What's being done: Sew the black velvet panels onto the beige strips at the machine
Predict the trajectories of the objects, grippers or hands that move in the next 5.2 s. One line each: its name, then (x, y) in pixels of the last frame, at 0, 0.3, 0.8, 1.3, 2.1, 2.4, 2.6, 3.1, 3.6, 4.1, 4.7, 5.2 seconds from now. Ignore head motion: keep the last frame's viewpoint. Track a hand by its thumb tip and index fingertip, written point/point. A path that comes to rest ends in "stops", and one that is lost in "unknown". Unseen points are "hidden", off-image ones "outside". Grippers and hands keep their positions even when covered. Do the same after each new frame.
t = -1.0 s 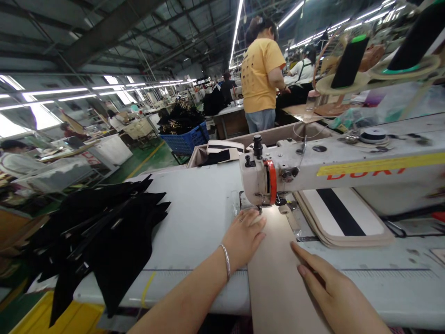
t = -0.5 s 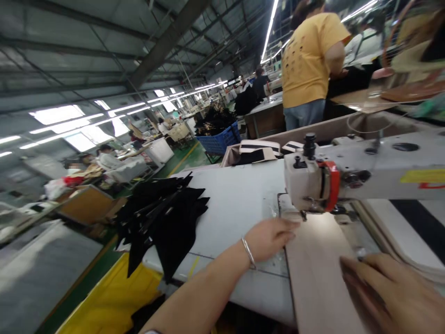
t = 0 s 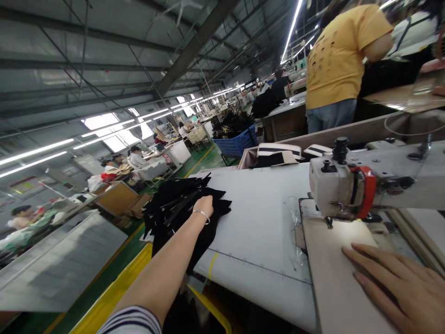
beige rounded panel: (344, 283) (344, 283) (344, 283) (344, 283) (344, 283) (401, 297) (401, 299) (399, 304) (400, 308) (396, 294) (366, 245) (354, 222)
black velvet zippered panel: (198, 223) (187, 198) (282, 274) (223, 255) (320, 293) (323, 292) (323, 292) (321, 291) (307, 278) (313, 271) (301, 235) (297, 211)
left hand: (214, 203)/(211, 201) (194, 184)/(198, 194) (286, 218)/(282, 211) (218, 195)/(220, 192) (322, 228)/(320, 228) (332, 241)/(335, 241) (329, 242)/(335, 240) (330, 253)/(337, 243) outside (349, 298)/(356, 273) (347, 316)/(361, 314) (333, 269)/(346, 268)
right hand: (361, 282)/(349, 254) (354, 273)/(344, 250) (351, 265)/(336, 241) (345, 267)/(336, 240) (343, 265)/(335, 234) (347, 268)/(338, 240) (347, 267)/(338, 239) (357, 284)/(346, 255) outside unknown

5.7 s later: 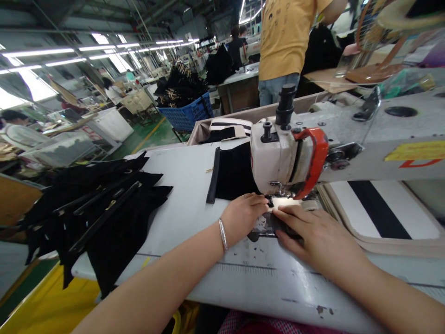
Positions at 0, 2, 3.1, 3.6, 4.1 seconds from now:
beige rounded panel: (378, 209) (377, 206) (388, 193) (339, 331) (299, 291)
left hand: (265, 213)/(270, 211) (242, 193)/(247, 182) (246, 220)/(255, 211) (270, 266)/(284, 243) (266, 226)/(279, 216)
right hand: (282, 232)/(275, 213) (365, 241)/(347, 213) (424, 233)/(383, 200) unknown

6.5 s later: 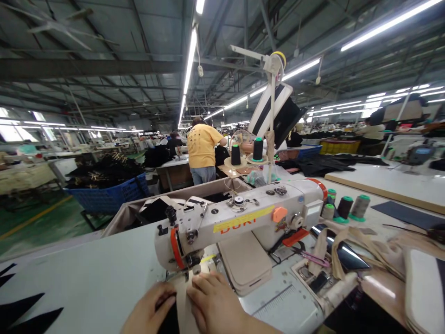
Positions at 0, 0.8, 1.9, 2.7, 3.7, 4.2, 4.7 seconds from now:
beige rounded panel: (186, 311) outside outside outside outside outside (204, 323)
right hand: (192, 314)/(188, 295) (192, 319)/(186, 294) (192, 317)/(188, 289) (193, 317)/(190, 291) outside unknown

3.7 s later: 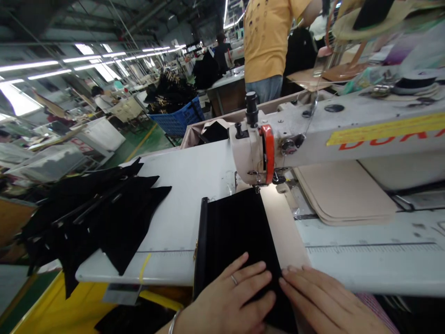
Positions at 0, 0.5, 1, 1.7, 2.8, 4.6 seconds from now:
beige rounded panel: (289, 246) (291, 258) (282, 232) (276, 207) (270, 192) hidden
black velvet zippered panel: (238, 246) (239, 250) (231, 227) (232, 206) (226, 170) hidden
left hand: (265, 324)/(275, 302) (267, 255)/(272, 226) (268, 262)/(273, 244) (260, 263)/(271, 256) (253, 204)/(259, 202) (238, 174)/(244, 166)

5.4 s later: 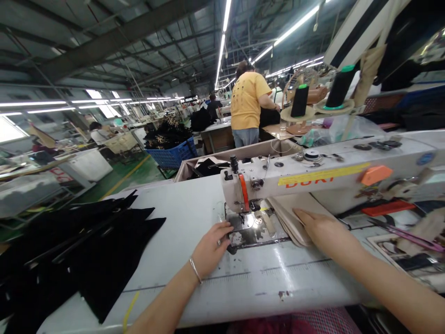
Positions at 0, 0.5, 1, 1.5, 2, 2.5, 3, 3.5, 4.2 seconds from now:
beige rounded panel: (302, 216) (286, 242) (263, 277) (256, 271) (259, 282) stops
black velvet zippered panel: (94, 258) (94, 258) (94, 258) (94, 258) (94, 258) (90, 247) (199, 296) (192, 296) (234, 296)
left hand: (228, 241)/(235, 230) (256, 273)/(260, 250) (253, 259)/(255, 241) (246, 248)/(250, 233) (201, 231)/(207, 224) (112, 220)/(116, 218) (220, 259)/(225, 257) (195, 219)/(201, 220) (239, 223)/(240, 225)

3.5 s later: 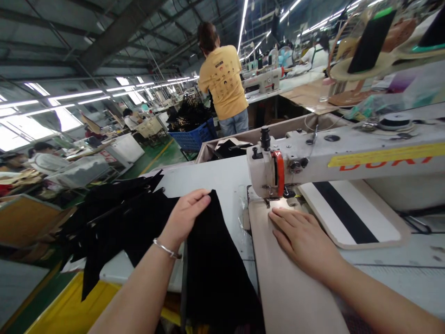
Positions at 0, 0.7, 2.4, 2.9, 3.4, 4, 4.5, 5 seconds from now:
beige rounded panel: (292, 283) (292, 283) (305, 268) (295, 250) (290, 233) (281, 212) (279, 205) (279, 203)
black velvet zippered panel: (216, 274) (257, 278) (250, 259) (247, 251) (245, 232) (243, 205) (239, 188) (237, 180)
left hand: (217, 201)/(223, 202) (263, 209)/(265, 211) (283, 309)/(290, 267) (288, 330)/(292, 296) (279, 301)/(287, 293) (269, 249)/(279, 246) (266, 222)/(273, 222) (262, 210)/(269, 211)

